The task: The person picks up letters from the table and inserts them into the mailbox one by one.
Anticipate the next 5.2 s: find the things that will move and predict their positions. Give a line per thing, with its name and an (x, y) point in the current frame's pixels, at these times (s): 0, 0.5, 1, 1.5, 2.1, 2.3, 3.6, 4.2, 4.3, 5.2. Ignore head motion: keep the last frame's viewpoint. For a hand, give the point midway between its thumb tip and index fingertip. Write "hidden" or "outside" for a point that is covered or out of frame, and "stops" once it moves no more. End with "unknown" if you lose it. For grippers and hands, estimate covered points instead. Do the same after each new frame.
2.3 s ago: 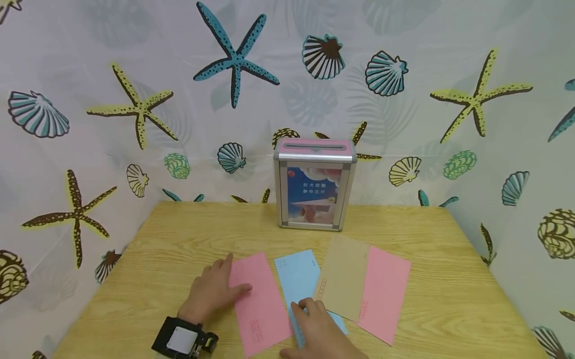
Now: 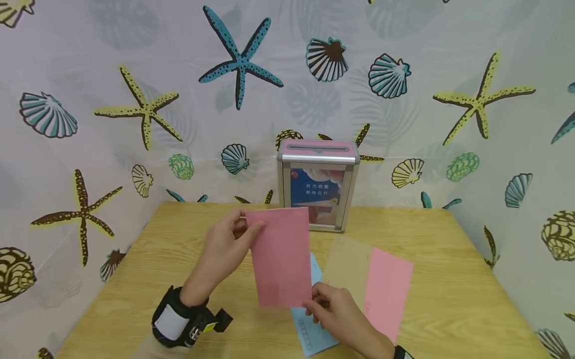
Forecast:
pink envelope: (280, 259) (307, 214) (322, 192) (337, 152) (346, 97) (345, 102) (326, 112) (322, 115) (323, 116) (323, 129)
left hand: (266, 221) (291, 220) (306, 205) (317, 171) (322, 121) (320, 117) (312, 130) (308, 134) (307, 134) (310, 129)
right hand: (305, 298) (321, 260) (331, 234) (349, 188) (351, 135) (347, 124) (336, 135) (338, 136) (338, 133) (339, 129)

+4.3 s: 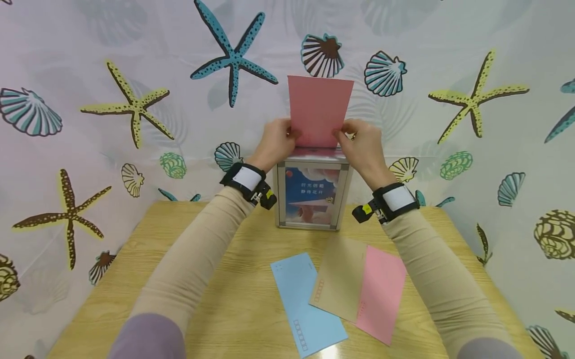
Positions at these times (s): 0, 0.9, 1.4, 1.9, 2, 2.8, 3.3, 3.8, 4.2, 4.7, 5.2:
pink envelope: (318, 115) (318, 127) (318, 132) (314, 133) (314, 133) (315, 136) (316, 140) hidden hidden hidden hidden
left hand: (302, 132) (305, 127) (304, 129) (303, 131) (303, 131) (299, 133) (302, 134) (304, 146) (309, 164) (300, 233) (294, 289)
right hand: (333, 132) (334, 127) (336, 123) (337, 121) (337, 121) (335, 126) (335, 136) (332, 147) (334, 163) (333, 233) (340, 281)

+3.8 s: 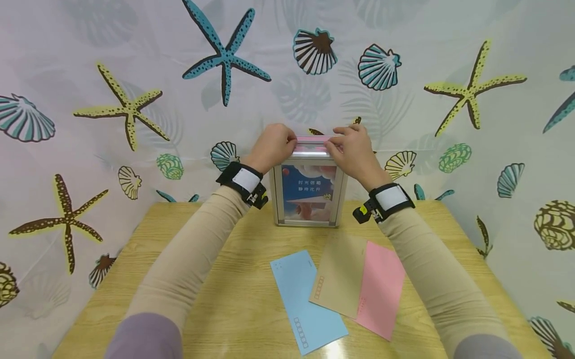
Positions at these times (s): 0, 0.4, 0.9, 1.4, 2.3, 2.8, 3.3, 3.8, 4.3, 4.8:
brown envelope: (339, 274) (339, 274) (339, 274) (339, 274) (339, 274) (339, 274) (336, 272) (338, 270) (336, 267) (335, 260)
left hand: (299, 144) (304, 162) (296, 231) (293, 288) (315, 289) (314, 291) (314, 292) (312, 292) (313, 291) (313, 286)
right hand: (327, 144) (329, 159) (330, 230) (338, 278) (362, 242) (358, 243) (355, 241) (358, 242) (353, 270) (352, 274)

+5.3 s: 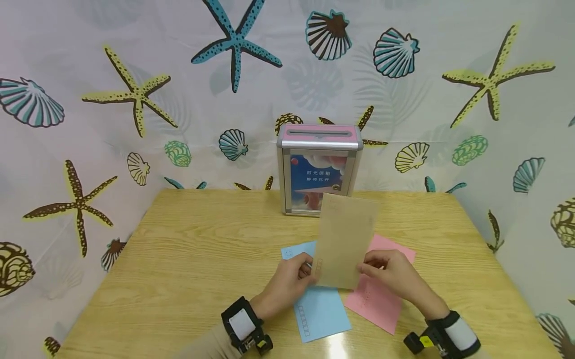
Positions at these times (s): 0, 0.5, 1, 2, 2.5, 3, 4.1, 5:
brown envelope: (344, 242) (335, 244) (324, 200) (328, 112) (327, 91) (326, 85) (327, 96) (326, 115)
left hand: (318, 268) (311, 262) (303, 225) (306, 135) (305, 124) (302, 121) (302, 128) (305, 115)
right hand: (356, 263) (348, 258) (339, 220) (342, 137) (343, 118) (342, 115) (347, 110) (349, 110)

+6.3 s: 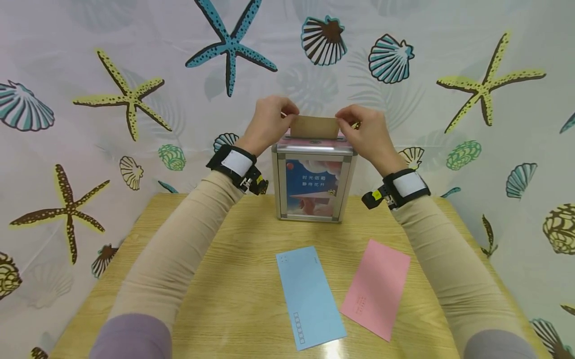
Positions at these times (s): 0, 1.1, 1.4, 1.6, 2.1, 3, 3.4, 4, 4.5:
left hand: (299, 117) (301, 180) (299, 228) (302, 253) (303, 294) (288, 271) (290, 260) (281, 257) (279, 252)
right hand: (337, 122) (330, 178) (328, 227) (330, 256) (337, 306) (331, 315) (328, 316) stops

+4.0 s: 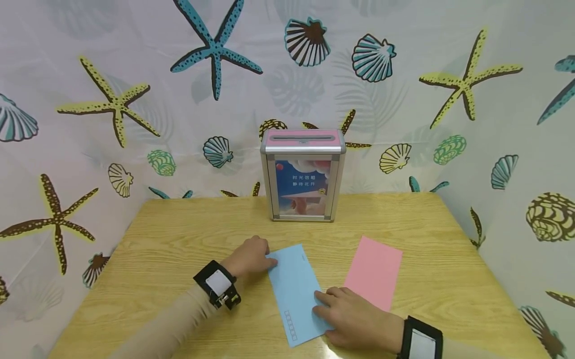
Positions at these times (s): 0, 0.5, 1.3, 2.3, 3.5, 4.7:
light blue envelope: (298, 293) (297, 290) (295, 283) (298, 230) (314, 165) (301, 84)
left hand: (274, 257) (272, 252) (268, 239) (289, 260) (293, 181) (284, 110)
right hand: (320, 313) (318, 311) (318, 280) (320, 251) (332, 193) (324, 117)

